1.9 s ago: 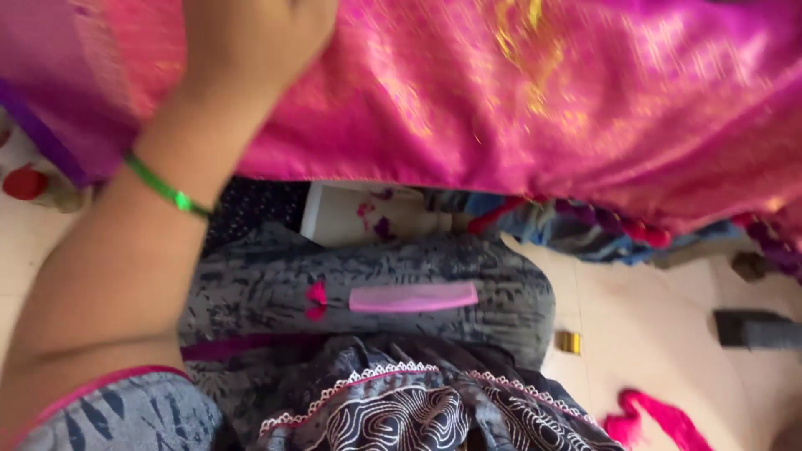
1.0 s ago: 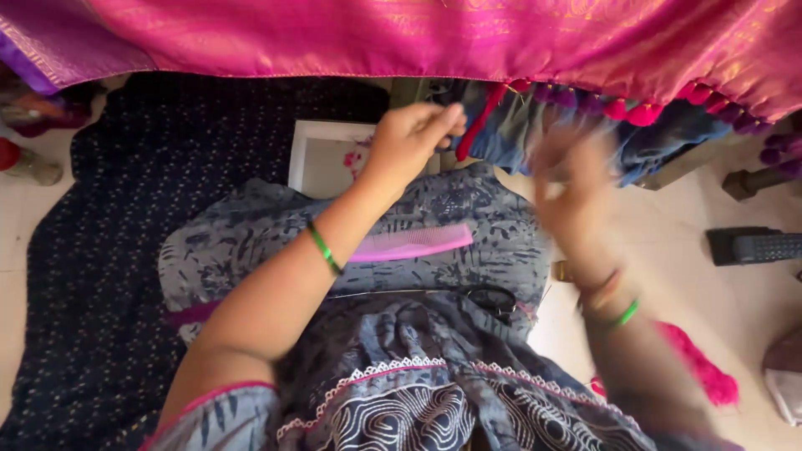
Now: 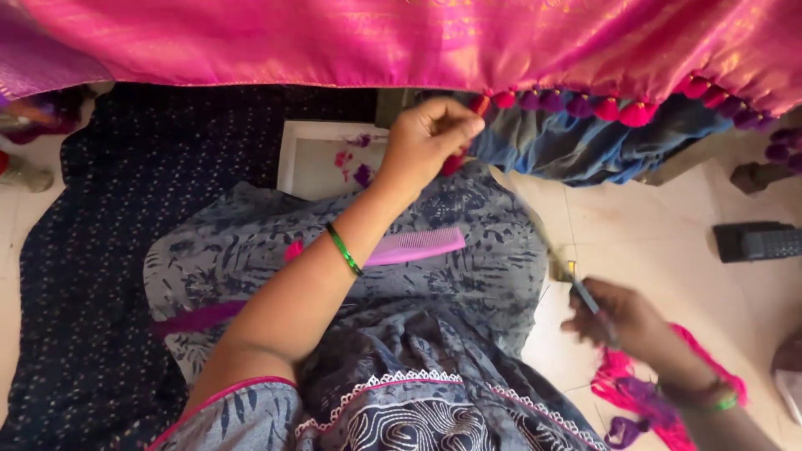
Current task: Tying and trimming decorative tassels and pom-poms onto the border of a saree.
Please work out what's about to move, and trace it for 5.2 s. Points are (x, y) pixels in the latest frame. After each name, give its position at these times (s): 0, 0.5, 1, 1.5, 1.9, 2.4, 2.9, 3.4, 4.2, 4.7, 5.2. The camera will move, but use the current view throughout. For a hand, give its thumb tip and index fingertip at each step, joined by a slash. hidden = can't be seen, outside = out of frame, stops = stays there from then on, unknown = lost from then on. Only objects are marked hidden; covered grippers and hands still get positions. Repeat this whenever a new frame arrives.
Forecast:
large black-handled scissors: (571, 278) (558, 205) (626, 199) (593, 153) (560, 138) (520, 269) (484, 327) stops
long pink tassel thread strand: (464, 140) (437, 160) (471, 137) (485, 132) (473, 143) (413, 215) (396, 252) (414, 201) (555, 262) (643, 284) (599, 254)
pink and gold silk saree: (426, 44) (426, 44) (426, 44) (426, 44) (426, 44) (426, 44) (426, 44) (426, 44) (426, 44) (449, 69) (453, 81)
left hand: (477, 127)/(474, 127) (465, 112)/(456, 121) (496, 94)/(502, 90) (479, 123)/(491, 123) (479, 123)/(488, 121) (413, 203)/(424, 211) (383, 283)/(394, 287) (350, 206)/(338, 190) (443, 248)/(436, 243) (529, 132)/(543, 128) (494, 140)/(512, 160)
right hand: (575, 320)/(570, 310) (587, 260)/(588, 259) (634, 261)/(657, 237) (614, 212)/(648, 183) (586, 198)/(615, 168) (559, 307)/(555, 283) (450, 229)/(440, 222) (484, 147)/(482, 141) (689, 187)/(666, 183) (671, 220)/(683, 226) (531, 175)/(530, 176)

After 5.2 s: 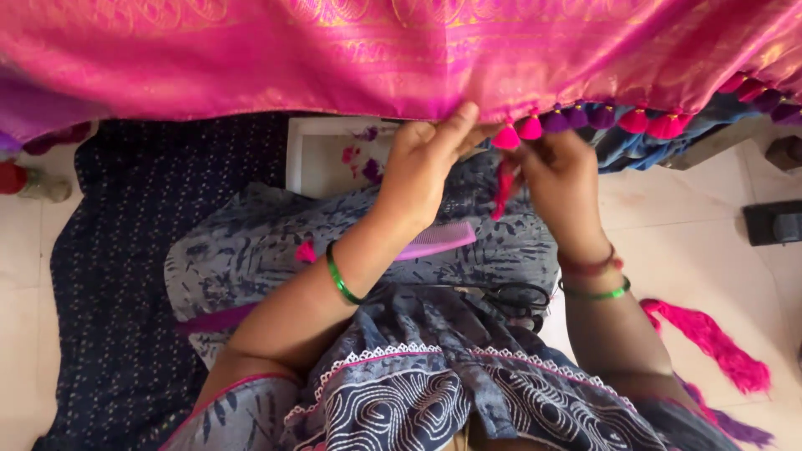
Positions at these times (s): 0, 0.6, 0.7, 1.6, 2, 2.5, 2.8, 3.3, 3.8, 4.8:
long pink tassel thread strand: (505, 185) (475, 183) (470, 191) (430, 174) (463, 154) (537, 80) (555, 74) (461, 205) (454, 144) (429, 114)
pink and gold silk saree: (426, 59) (378, 85) (377, 84) (351, 77) (358, 72) (372, 77) (377, 69) (374, 66) (357, 82) (354, 72)
left hand: (467, 112)/(490, 131) (478, 163)/(489, 147) (479, 156)/(487, 151) (460, 122)/(480, 136) (466, 125)/(494, 135) (466, 115)/(482, 105) (469, 121)/(481, 117) (474, 148)/(481, 137) (459, 136)/(468, 137) (316, 95)/(333, 95)
right hand: (515, 146)/(514, 148) (511, 160)/(499, 155) (502, 155)/(498, 151) (465, 135)/(471, 133) (544, 85)/(546, 88) outside unknown

